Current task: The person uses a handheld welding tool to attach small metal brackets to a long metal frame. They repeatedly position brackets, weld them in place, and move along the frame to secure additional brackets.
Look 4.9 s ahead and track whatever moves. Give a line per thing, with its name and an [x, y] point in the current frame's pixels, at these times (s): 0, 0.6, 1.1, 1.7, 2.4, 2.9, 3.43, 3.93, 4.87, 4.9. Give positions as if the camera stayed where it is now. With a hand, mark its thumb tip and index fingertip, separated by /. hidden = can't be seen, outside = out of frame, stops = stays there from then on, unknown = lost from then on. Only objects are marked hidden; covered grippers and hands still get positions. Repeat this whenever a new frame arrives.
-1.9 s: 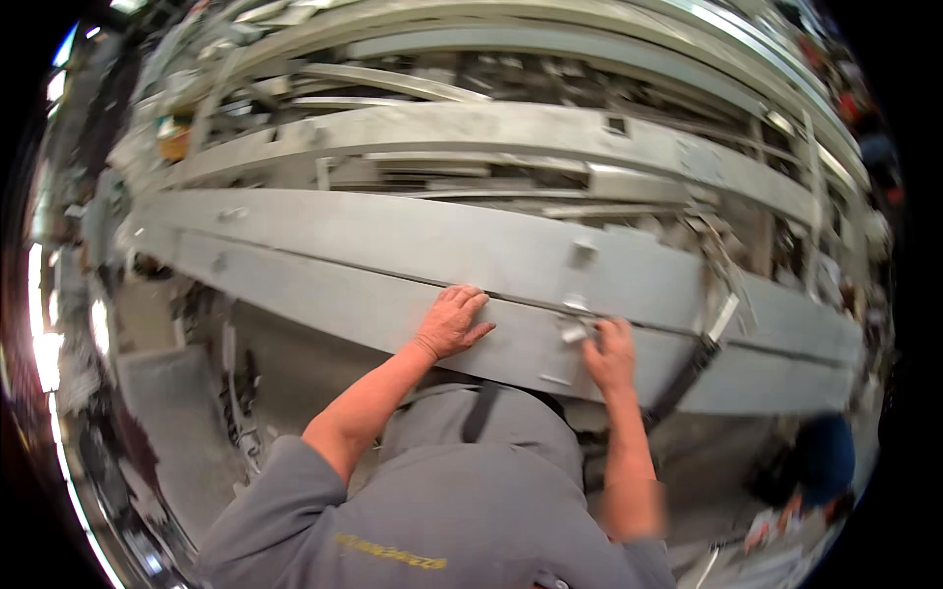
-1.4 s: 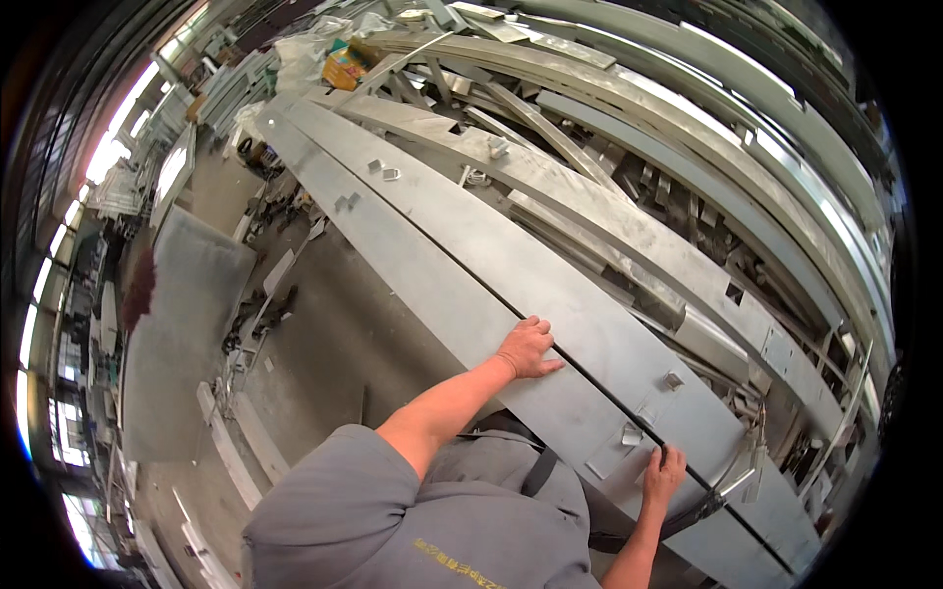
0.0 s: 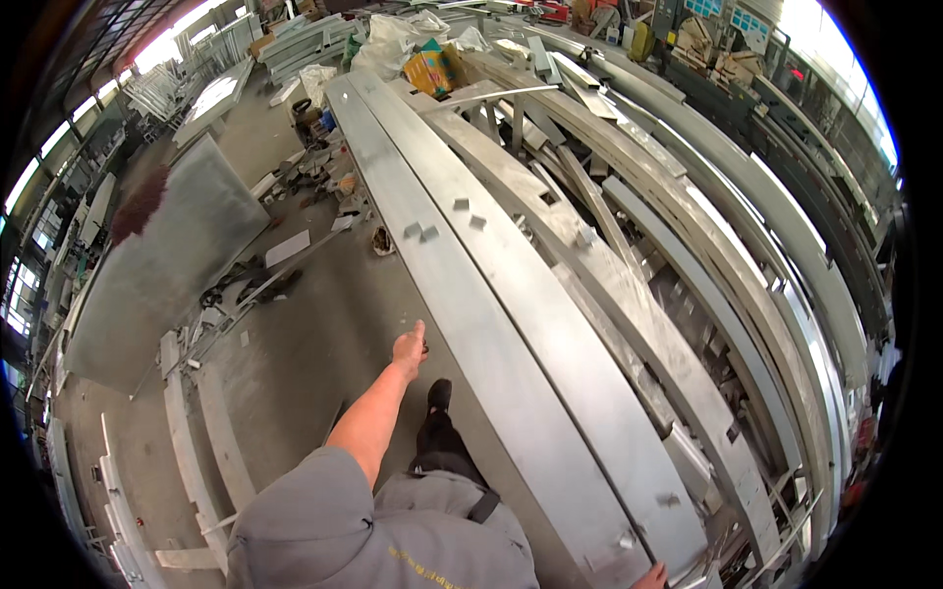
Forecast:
long flat metal beam: [494, 353] [459, 315] [439, 301] [524, 444] [618, 539] stops
left hand: [419, 320]/[425, 337] [390, 227]/[406, 250] [381, 235]/[398, 259] [450, 295]/[448, 288] [567, 554]/[612, 527] [569, 556]/[606, 533] [570, 560]/[603, 537] [571, 560]/[603, 538] [604, 536]/[623, 526] [605, 535]/[624, 527]
right hand: [658, 561]/[661, 561] [534, 500]/[561, 500] [511, 488]/[552, 486] [515, 501]/[498, 505] [617, 533]/[626, 529] [625, 560]/[628, 562] [626, 562]/[632, 560] [619, 543]/[625, 541] stops

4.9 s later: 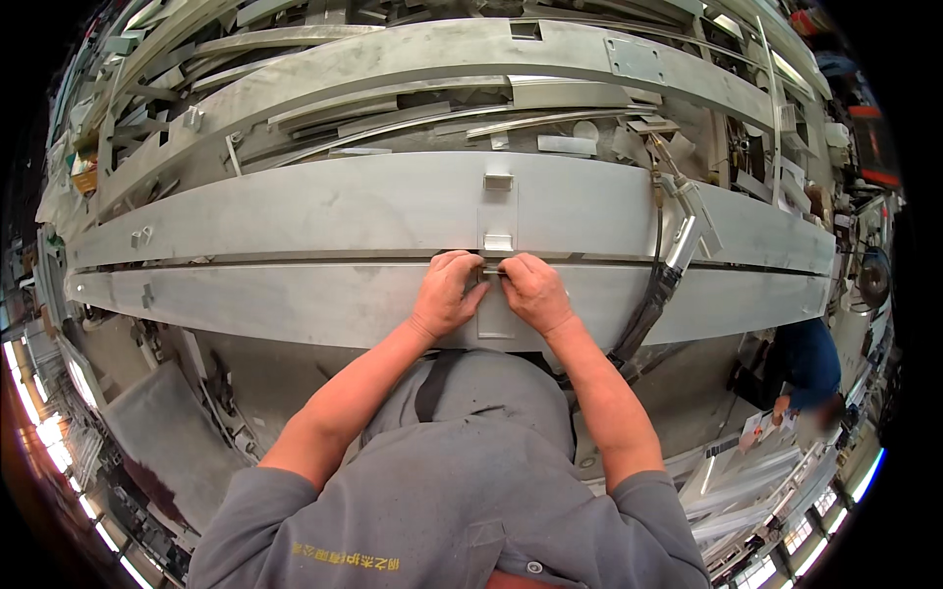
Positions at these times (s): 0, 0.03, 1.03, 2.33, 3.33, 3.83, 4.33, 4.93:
right hand: [507, 275]/[508, 271] [507, 275]/[507, 271] [510, 312]/[512, 297] [512, 276]/[518, 258] [511, 274]/[508, 267] [510, 273]/[507, 265] [508, 270]/[505, 263] [653, 256]/[671, 260]

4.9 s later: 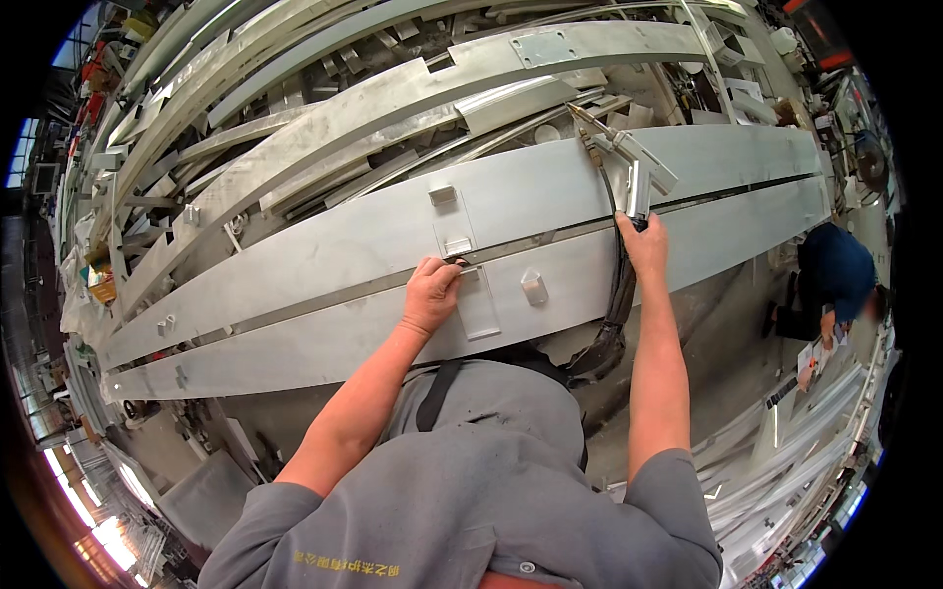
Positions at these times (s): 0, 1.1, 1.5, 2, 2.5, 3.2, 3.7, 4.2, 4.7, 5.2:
handheld welding gun: [641, 172] [649, 345] [588, 348] [586, 337] [564, 336] [560, 332] [567, 342] [584, 377] [496, 396] [452, 368]
left hand: [457, 278]/[459, 272] [454, 273]/[454, 267] [454, 273]/[455, 267] [456, 274]/[456, 269] [457, 275]/[456, 269] [457, 276]/[458, 269] [457, 276]/[457, 270] [453, 299]/[442, 275] [446, 355]/[445, 326] [462, 356]/[469, 327]
right hand: [620, 217]/[644, 217] [632, 378]/[621, 368] [585, 373]/[575, 362] [581, 363]/[570, 364] [559, 362]/[549, 365] [557, 356]/[545, 358] [561, 369]/[552, 363] [572, 402]/[564, 389] [490, 423]/[502, 398] [458, 399]/[480, 374]

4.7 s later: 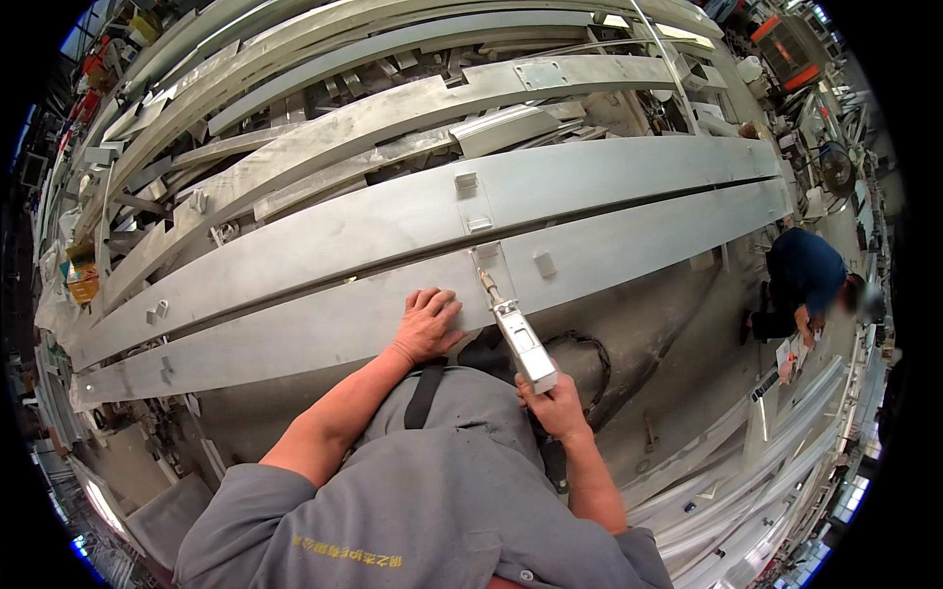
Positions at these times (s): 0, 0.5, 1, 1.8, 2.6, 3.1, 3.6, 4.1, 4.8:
handheld welding gun: [525, 346] [483, 328] [474, 324] [469, 324] [541, 362] [618, 367] [600, 329] [603, 350] [583, 346]
small metal angle bracket: [544, 265] [544, 265] [544, 265] [544, 265] [544, 265] [543, 263] [449, 299] [501, 294] [502, 297]
left hand: [460, 335]/[460, 304] [474, 336]/[481, 306] [473, 336]/[483, 313] [478, 342]/[491, 318] [482, 337]/[491, 305] [533, 274]/[538, 258] [438, 307]/[437, 297] [485, 300]/[488, 294] [486, 300]/[488, 293]
right hand: [515, 382]/[523, 360] [480, 366]/[500, 339] [469, 363]/[495, 341] [458, 366]/[491, 347] [515, 390]/[547, 371] [594, 395]/[605, 386] [597, 363]/[585, 354] [596, 382]/[588, 372] [583, 373]/[573, 378]

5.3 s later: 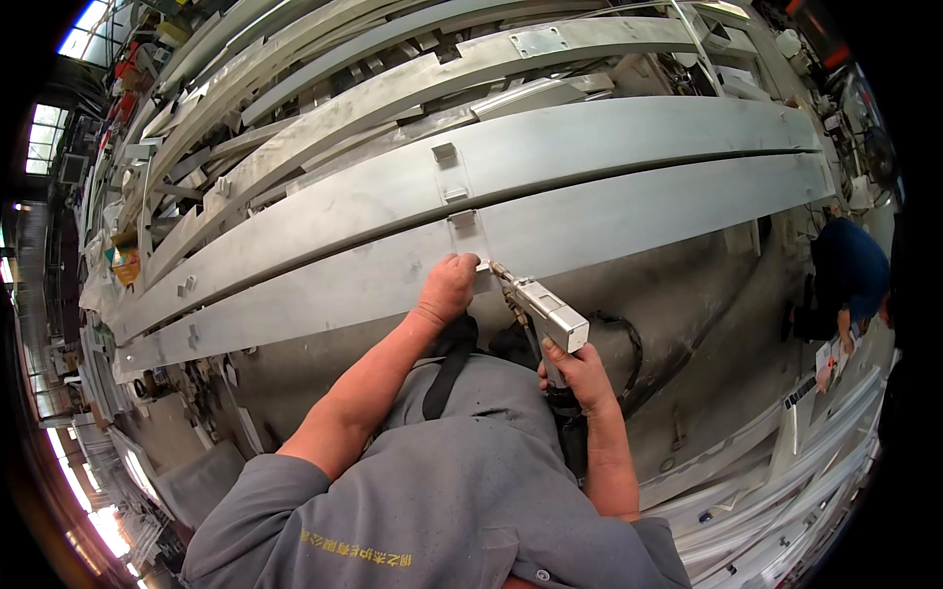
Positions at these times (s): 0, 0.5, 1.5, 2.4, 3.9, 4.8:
handheld welding gun: [550, 314] [552, 312] [564, 358] [448, 347] [436, 345] [398, 274]
thin rectangular metal positioning jig: [470, 243] [470, 243] [473, 245] [391, 262] stops
left hand: [469, 274]/[473, 265] [470, 276]/[474, 268] [471, 284]/[458, 228] [409, 369]/[411, 350] [408, 440]/[434, 435] [409, 409]/[435, 407]
right hand: [545, 341]/[542, 352] [546, 341]/[540, 341] [541, 394]/[547, 380] [431, 383]/[458, 367] [410, 382]/[446, 363] [385, 311]/[421, 299]

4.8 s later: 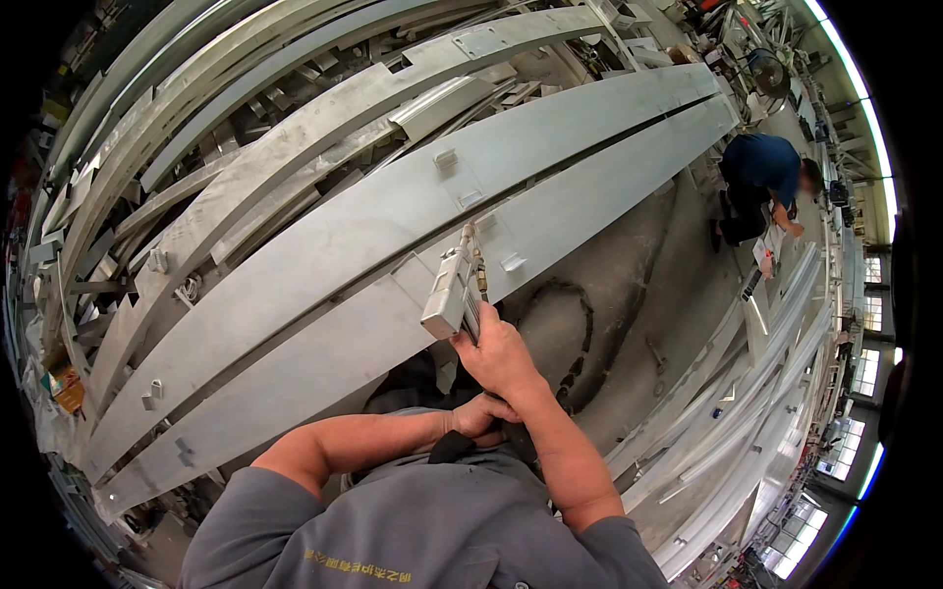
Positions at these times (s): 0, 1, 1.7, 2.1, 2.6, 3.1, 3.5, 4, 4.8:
handheld welding gun: [451, 292] [451, 292] [458, 299] [486, 307] [586, 251] [579, 235] stops
left hand: [518, 416]/[539, 402] [517, 413]/[539, 398] [521, 418]/[542, 401] [541, 428]/[560, 410] [613, 372]/[614, 367] [625, 344]/[620, 342] [628, 336]/[623, 336] [632, 330]/[628, 328] [635, 338]/[626, 336]
right hand: [456, 333]/[480, 309] [454, 329]/[484, 320] [461, 335]/[488, 325] [480, 348]/[502, 316] [590, 267]/[574, 279] [592, 246]/[578, 266] [589, 240]/[577, 262] [591, 235]/[581, 261] [596, 242]/[584, 263]

